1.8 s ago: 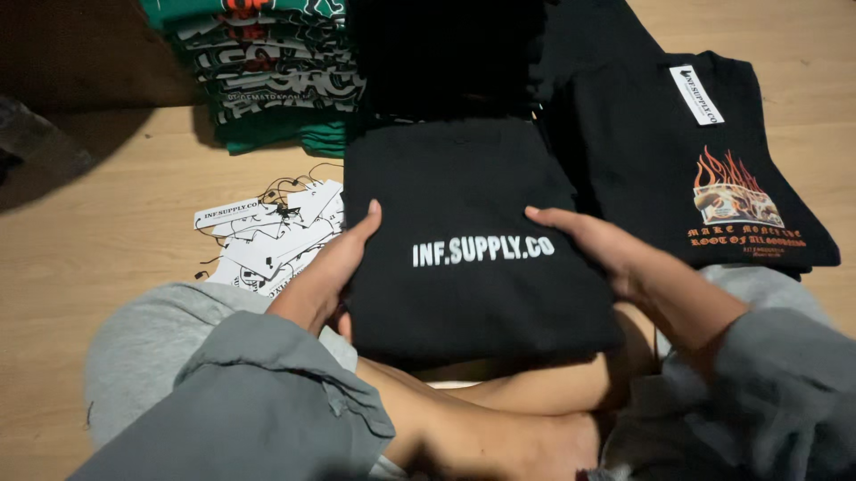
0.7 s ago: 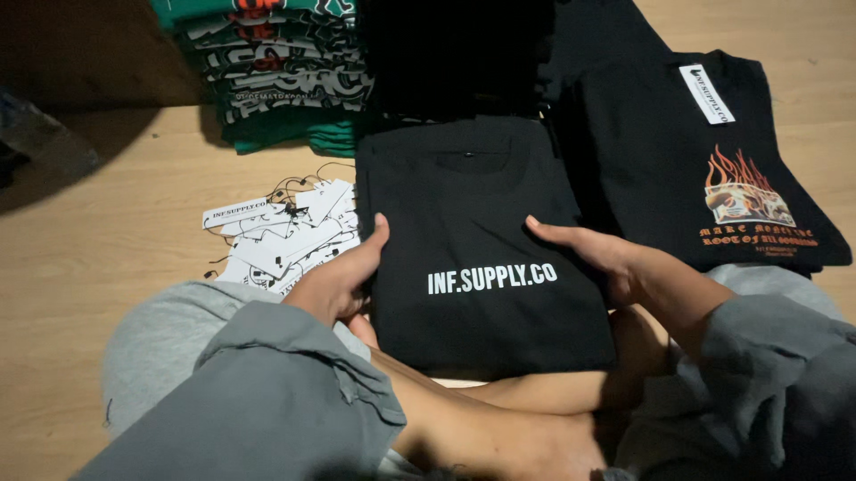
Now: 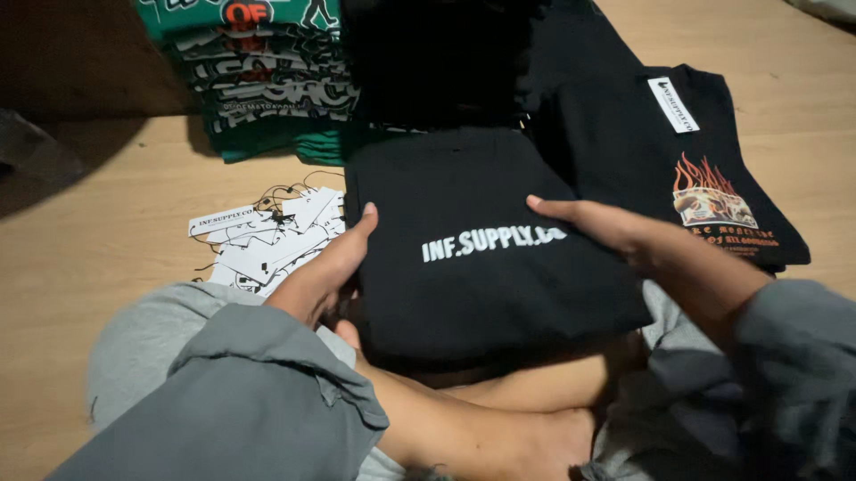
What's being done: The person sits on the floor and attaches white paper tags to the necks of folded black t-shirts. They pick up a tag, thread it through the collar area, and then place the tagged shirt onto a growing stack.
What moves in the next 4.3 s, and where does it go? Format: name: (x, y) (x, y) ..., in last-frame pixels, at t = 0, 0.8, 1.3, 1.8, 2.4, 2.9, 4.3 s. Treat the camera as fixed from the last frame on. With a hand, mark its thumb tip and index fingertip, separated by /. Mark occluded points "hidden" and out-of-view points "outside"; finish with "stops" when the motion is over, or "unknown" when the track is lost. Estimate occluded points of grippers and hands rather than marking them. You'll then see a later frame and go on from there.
folded black t-shirts with white INF.SUPPLY.CO print: (488, 243) (511, 344) (492, 343) stops
left hand: (381, 200)/(384, 246) (490, 227)/(465, 202) (479, 248)/(473, 224) (454, 236)/(459, 234) (296, 253)/(286, 251) (307, 274)/(300, 270) (470, 229)/(472, 216)
right hand: (514, 211)/(533, 248) (509, 248)/(522, 217) (485, 241)/(483, 230) (494, 249)/(471, 232) (494, 248)/(468, 232) (492, 248)/(469, 229) (467, 239)/(462, 225)

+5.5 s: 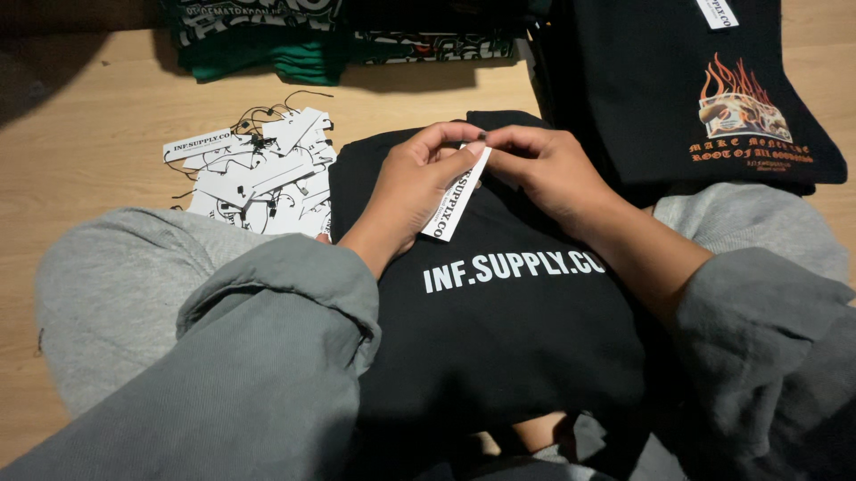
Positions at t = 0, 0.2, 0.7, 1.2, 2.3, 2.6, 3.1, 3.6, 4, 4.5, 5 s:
white paper tag with black string: (456, 192) (453, 188) (456, 189) (458, 191) (459, 190) (465, 193) (458, 203) (456, 206) (417, 173) (401, 192) (408, 193)
left hand: (477, 154)/(476, 135) (472, 150)/(470, 137) (475, 147)/(473, 134) (484, 149)/(474, 132) (474, 150)/(471, 140) (474, 152)/(477, 138) (489, 168)/(490, 153) (481, 160)/(490, 148) (423, 120)/(435, 122) (395, 117)/(408, 137) (373, 140)/(368, 142)
right hand: (475, 158)/(473, 147) (479, 150)/(474, 146) (477, 155)/(467, 141) (477, 155)/(473, 146) (492, 132)/(491, 138) (507, 120)/(483, 121) (483, 177)/(457, 134) (474, 186)/(471, 180) (512, 124)/(503, 144) (524, 113)/(518, 132) (508, 125)/(516, 141)

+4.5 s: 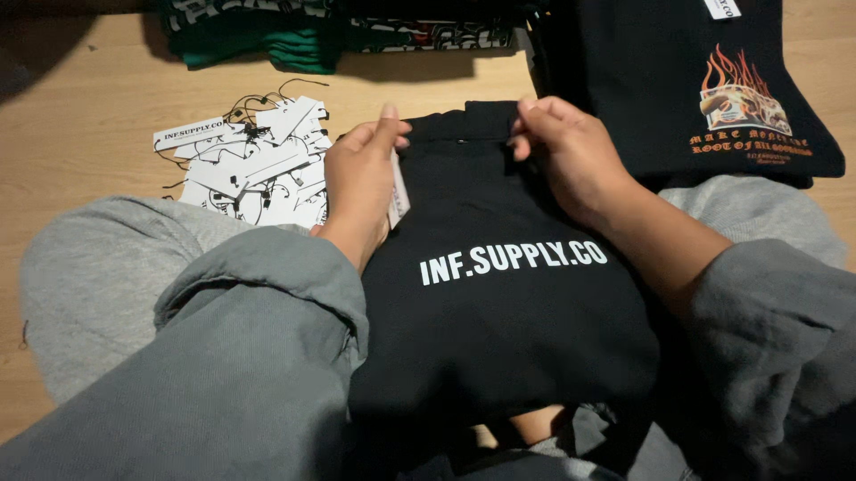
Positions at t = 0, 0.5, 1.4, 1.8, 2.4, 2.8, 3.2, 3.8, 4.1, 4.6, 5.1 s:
white paper tag with black string: (397, 184) (405, 185) (401, 185) (407, 185) (404, 186) (402, 185) (402, 185) (414, 173) hidden hidden hidden
left hand: (391, 107)/(404, 128) (369, 130)/(364, 132) (511, 155)/(495, 134) (437, 124)/(428, 129) (428, 135)/(423, 141) (420, 133)/(419, 139) (438, 139)/(432, 144) (441, 133)/(436, 141) (440, 131)/(436, 140) (444, 136)/(442, 141) (443, 137)/(445, 142)
right hand: (523, 103)/(516, 123) (506, 116)/(514, 132) (499, 113)/(507, 156) (464, 164)/(470, 133) (449, 153)/(454, 140) (455, 149)/(456, 142) (459, 144)/(462, 136) (458, 140)/(463, 133) (461, 142)/(465, 133) (463, 135)/(465, 132) (463, 142)/(464, 135)

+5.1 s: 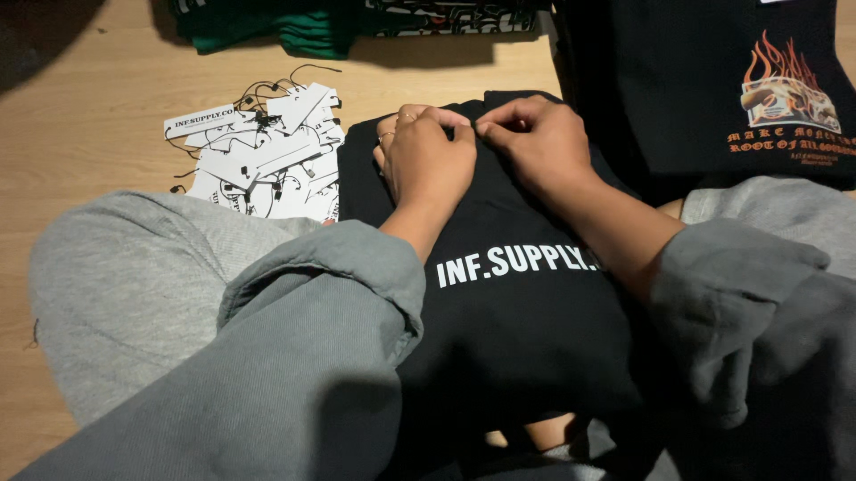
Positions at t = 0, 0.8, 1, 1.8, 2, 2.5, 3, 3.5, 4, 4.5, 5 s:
white paper tag with black string: hidden hidden hidden hidden hidden hidden (417, 169) (416, 170) (416, 167) (415, 161) (450, 139)
left hand: (463, 127)/(464, 132) (465, 131)/(464, 129) (461, 131)/(463, 127) (469, 132)/(474, 128) (473, 130)/(476, 127) (473, 131)/(474, 131) (473, 131)/(472, 129) (473, 129)/(471, 131) (477, 129)/(472, 134) (472, 130)/(472, 141) (493, 116)/(485, 123)
right hand: (483, 132)/(484, 125) (481, 136)/(486, 127) (482, 134)/(486, 126) (485, 132)/(489, 125) (490, 129)/(492, 123) (487, 134)/(491, 125) (486, 131)/(489, 126) (488, 130)/(491, 125) (488, 124)/(491, 124) (546, 94)/(544, 93) (610, 106)/(608, 98)

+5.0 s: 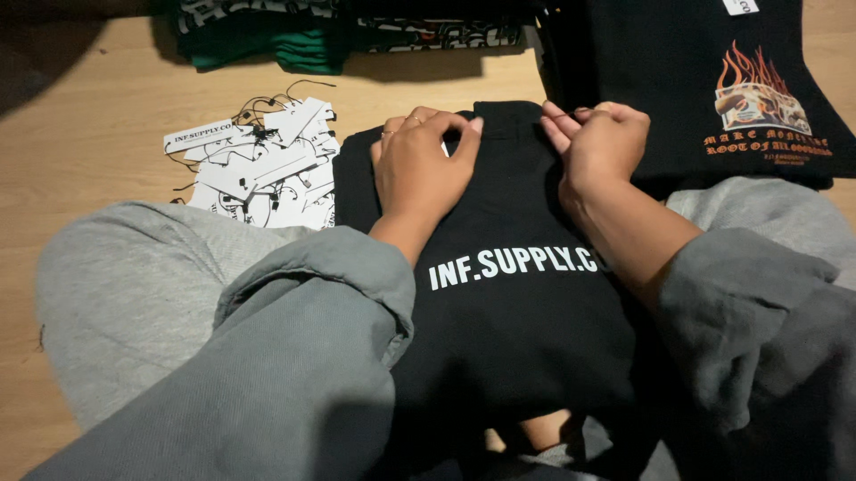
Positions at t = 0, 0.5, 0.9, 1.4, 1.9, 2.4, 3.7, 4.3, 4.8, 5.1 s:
white paper tag with black string: (439, 150) (499, 148) (494, 146) (474, 173) (468, 174) (473, 167) (450, 135) (447, 131) stops
left hand: (477, 128)/(471, 134) (459, 132)/(438, 119) (501, 152)/(451, 131) (473, 148)/(455, 127) (478, 147)/(457, 139) (540, 182)/(458, 119) (471, 130)/(468, 158) (461, 126)/(472, 161) (459, 124)/(463, 146) (463, 124)/(461, 146)
right hand: (590, 116)/(588, 109) (527, 124)/(528, 123) (510, 146)/(514, 147) (497, 145)/(500, 140) (498, 149)/(500, 145) (524, 138)/(517, 124) (476, 168)/(479, 161) (468, 164)/(504, 112) (466, 168)/(487, 128) (473, 169)/(486, 152)

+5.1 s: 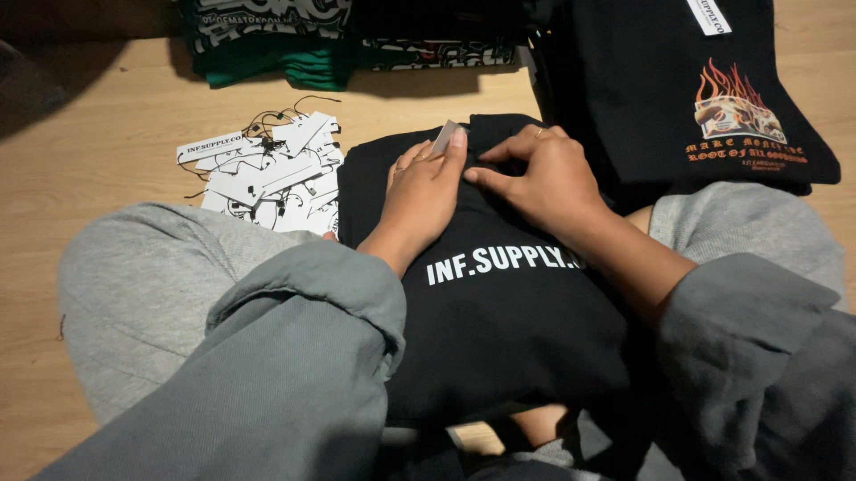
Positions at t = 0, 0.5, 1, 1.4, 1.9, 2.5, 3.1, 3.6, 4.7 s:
white paper tag with black string: (443, 139) (445, 139) (447, 139) (445, 140) (445, 139) (446, 138) (445, 138) (445, 138) (466, 163)
left hand: (462, 131)/(461, 154) (460, 131)/(464, 158) (462, 134)/(461, 158) (460, 137)/(472, 167) (460, 136)/(469, 164) (461, 131)/(463, 156) (461, 134)/(471, 165) (461, 132)/(461, 154) (452, 112)/(451, 148)
right hand: (472, 174)/(484, 158) (471, 166)/(497, 153) (465, 175)/(493, 179) (463, 175)/(490, 164) (464, 175)/(484, 169) (460, 178)/(484, 163) (465, 169)/(505, 155) (471, 165)/(481, 166) (477, 175)/(481, 165)

